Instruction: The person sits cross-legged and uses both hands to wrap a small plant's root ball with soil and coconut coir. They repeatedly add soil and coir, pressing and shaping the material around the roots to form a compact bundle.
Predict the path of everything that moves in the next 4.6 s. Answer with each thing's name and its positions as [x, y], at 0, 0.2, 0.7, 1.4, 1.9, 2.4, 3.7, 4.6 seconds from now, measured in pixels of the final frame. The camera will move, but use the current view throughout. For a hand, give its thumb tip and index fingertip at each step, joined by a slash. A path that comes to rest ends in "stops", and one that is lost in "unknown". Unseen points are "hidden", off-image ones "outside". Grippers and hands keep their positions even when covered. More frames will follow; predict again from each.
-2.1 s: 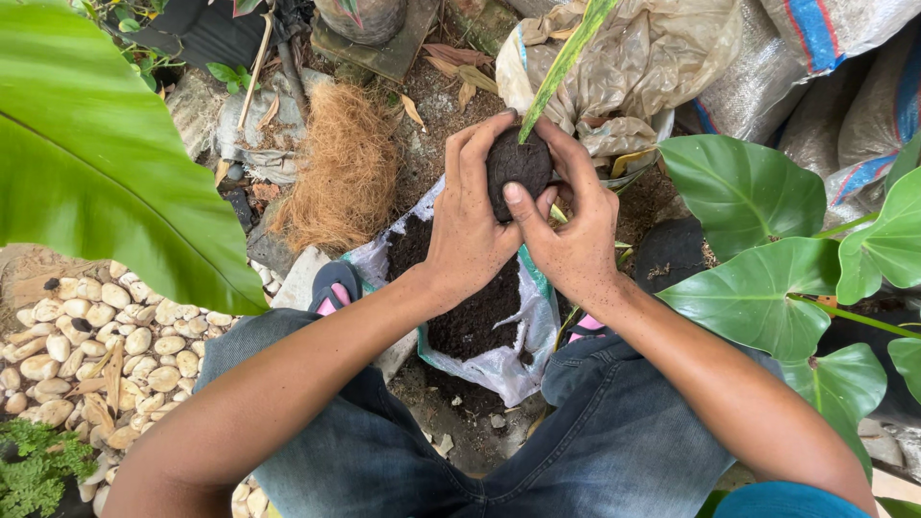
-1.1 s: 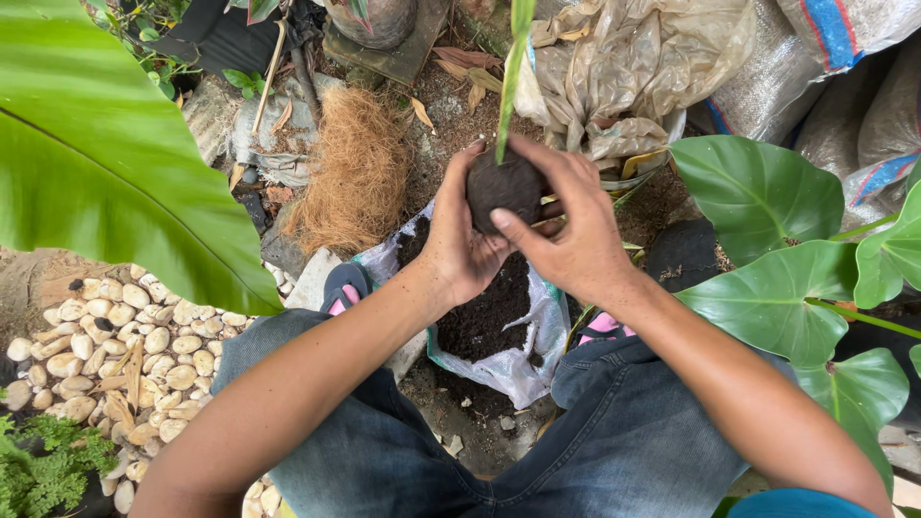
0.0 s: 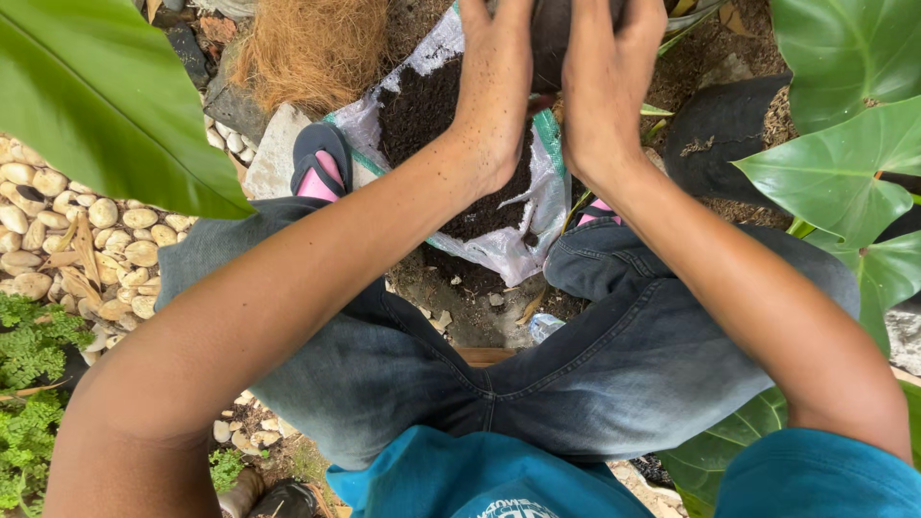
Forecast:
soil root ball with snake plant leaf: [551, 40] [500, 28] [516, 37] [505, 26] [501, 23] [495, 16] [506, 26] [522, 47]
left hand: outside outside outside outside outside outside outside [530, 8]/outside
right hand: outside outside outside [516, 44]/outside [537, 32]/[545, 30] [580, 13]/[581, 23] [590, 7]/[596, 17] [556, 32]/[568, 22]

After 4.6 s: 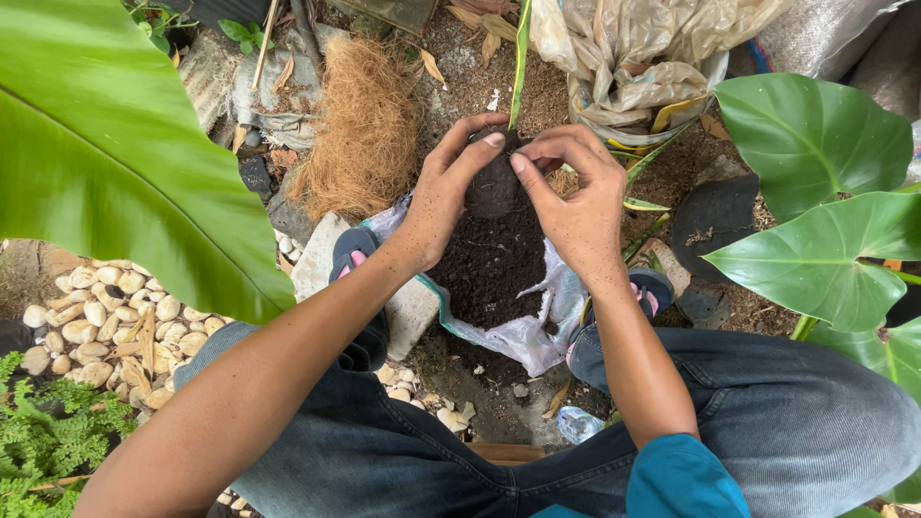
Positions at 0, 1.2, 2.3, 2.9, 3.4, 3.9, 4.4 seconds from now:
soil root ball with snake plant leaf: [492, 173] [486, 176] [472, 161] [469, 158] [468, 161] [452, 147] [477, 165]
left hand: [494, 146]/[508, 123] [478, 148]/[495, 128] [463, 132]/[474, 119] [460, 124]/[478, 120] [450, 119]/[493, 119] [430, 99]/[481, 112] [452, 104]/[483, 120]
right hand: [518, 161]/[527, 153] [541, 147]/[545, 149] [488, 198]/[496, 185] [577, 127]/[586, 129] [514, 173]/[532, 136] [464, 228]/[493, 150] [541, 144]/[537, 101]

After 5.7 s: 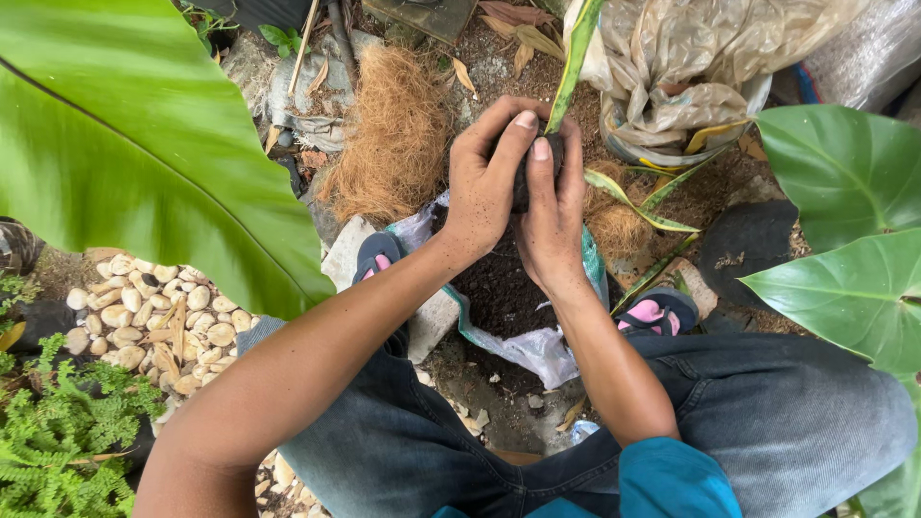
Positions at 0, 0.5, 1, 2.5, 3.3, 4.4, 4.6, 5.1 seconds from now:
soil root ball with snake plant leaf: [534, 165] [529, 176] [535, 177] [530, 177] [516, 182] [521, 151] [519, 155] [499, 147]
left hand: [527, 120]/[548, 119] [509, 134]/[544, 125] [531, 151]/[546, 130] [523, 148]/[540, 132] [500, 137]/[511, 143] [512, 114]/[521, 98] [510, 126]/[515, 104] [498, 106]/[502, 99]
right hand: [544, 147]/[542, 112] [562, 154]/[542, 122] [596, 151]/[548, 118] [538, 176]/[556, 121] [523, 166]/[516, 130] [557, 119]/[529, 95] [567, 121]/[528, 96] [539, 116]/[504, 93]

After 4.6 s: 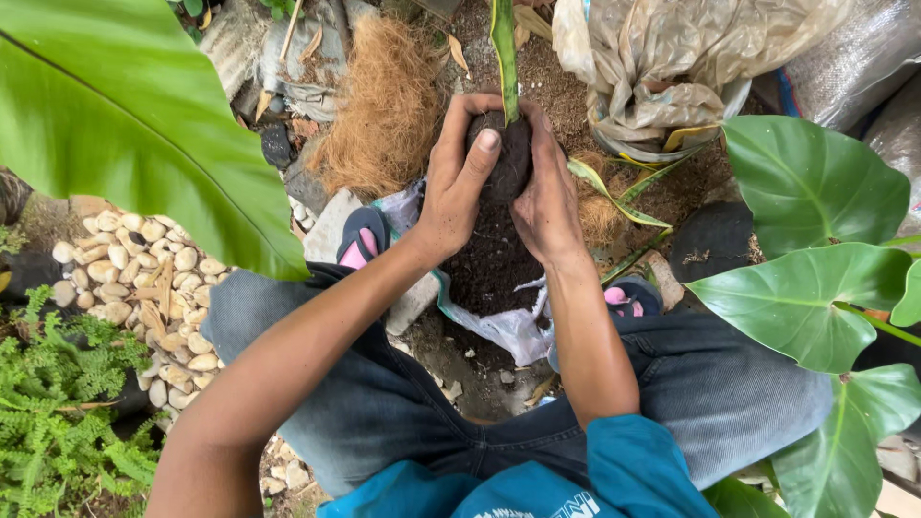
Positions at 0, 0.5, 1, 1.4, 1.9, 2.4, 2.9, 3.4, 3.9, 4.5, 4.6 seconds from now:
soil root ball with snake plant leaf: [501, 157] [483, 149] [515, 136] [521, 187] [517, 198] [520, 203] [520, 216] [513, 213] [500, 217] stops
left hand: [490, 133]/[499, 112] [482, 113]/[488, 104] [479, 105]/[512, 64] [506, 185]/[515, 143] [510, 205]/[511, 156] [507, 181]/[501, 147] [509, 191]/[516, 168] [499, 187]/[504, 180] [500, 176]/[469, 147] [496, 183]/[496, 178] [487, 178]/[492, 177]
right hand: [546, 129]/[515, 101] [521, 122]/[492, 97] [554, 110]/[517, 95] [546, 173]/[549, 127] [533, 170]/[527, 136] [537, 169]/[519, 175] [537, 186]/[521, 190] [534, 175]/[516, 153] [504, 195]/[483, 178] [504, 200]/[492, 194] [503, 198]/[494, 191]

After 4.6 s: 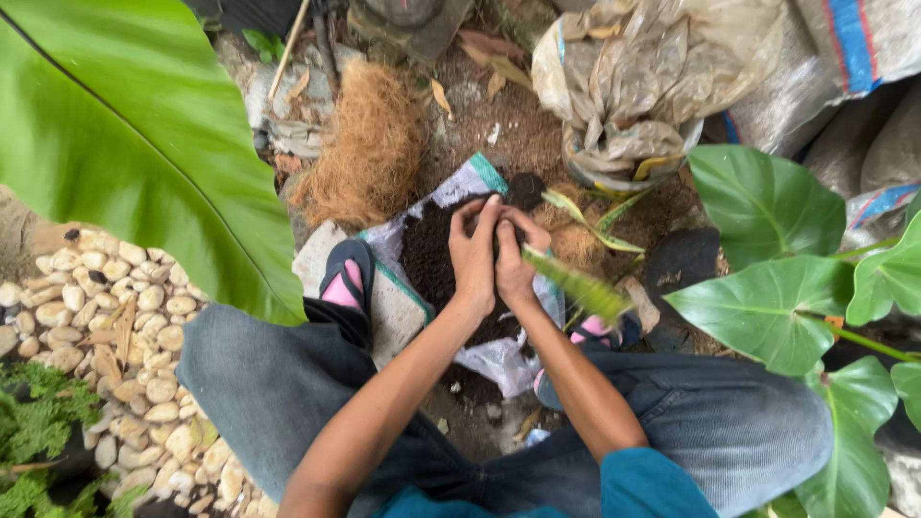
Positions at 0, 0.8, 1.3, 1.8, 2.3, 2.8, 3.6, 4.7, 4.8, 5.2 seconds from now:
soil root ball with snake plant leaf: [499, 239] [483, 218] [504, 217] [510, 223] [526, 220] [520, 217] [534, 233] [535, 239] [535, 229] [498, 210]
left hand: [488, 204]/[490, 203] [462, 183]/[481, 188] [511, 194]/[491, 167] [519, 197]/[522, 189] [523, 200]/[531, 186] [536, 205]/[511, 149] [555, 233]/[573, 191] [541, 215]/[549, 212] [540, 207]/[546, 206] [481, 161]/[507, 177]
right hand: [503, 222]/[494, 216] [532, 202]/[532, 159] [527, 196]/[504, 177] [539, 203]/[512, 210] [546, 200]/[521, 203] [520, 198]/[511, 188] [525, 222]/[512, 213] [527, 216]/[519, 207] [528, 210]/[521, 200] [580, 194]/[556, 136]

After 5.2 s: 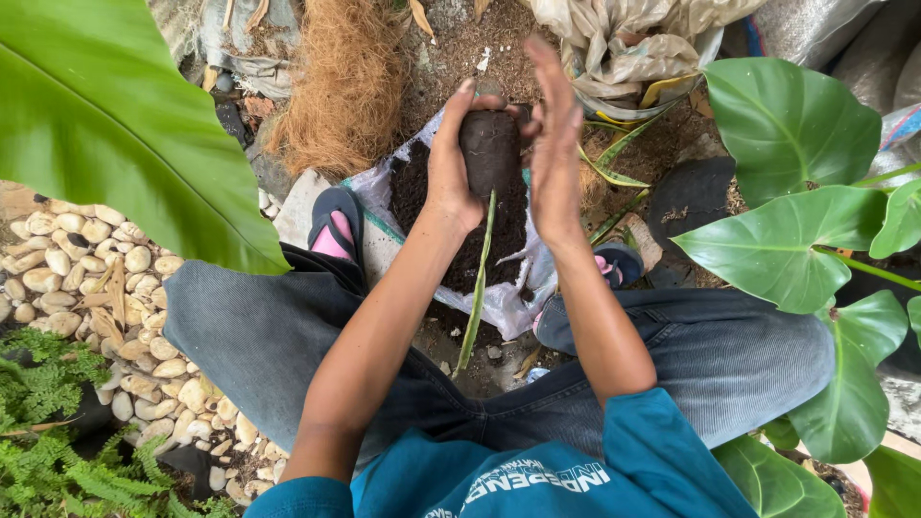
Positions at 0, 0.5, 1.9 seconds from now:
soil root ball with snake plant leaf: [489, 150] [516, 159] [523, 153]
left hand: [466, 93]/[497, 109] [482, 92]/[504, 60] [561, 135]/[554, 79]
right hand: [580, 122]/[550, 55] [536, 108]/[513, 107] [507, 141]/[499, 86]

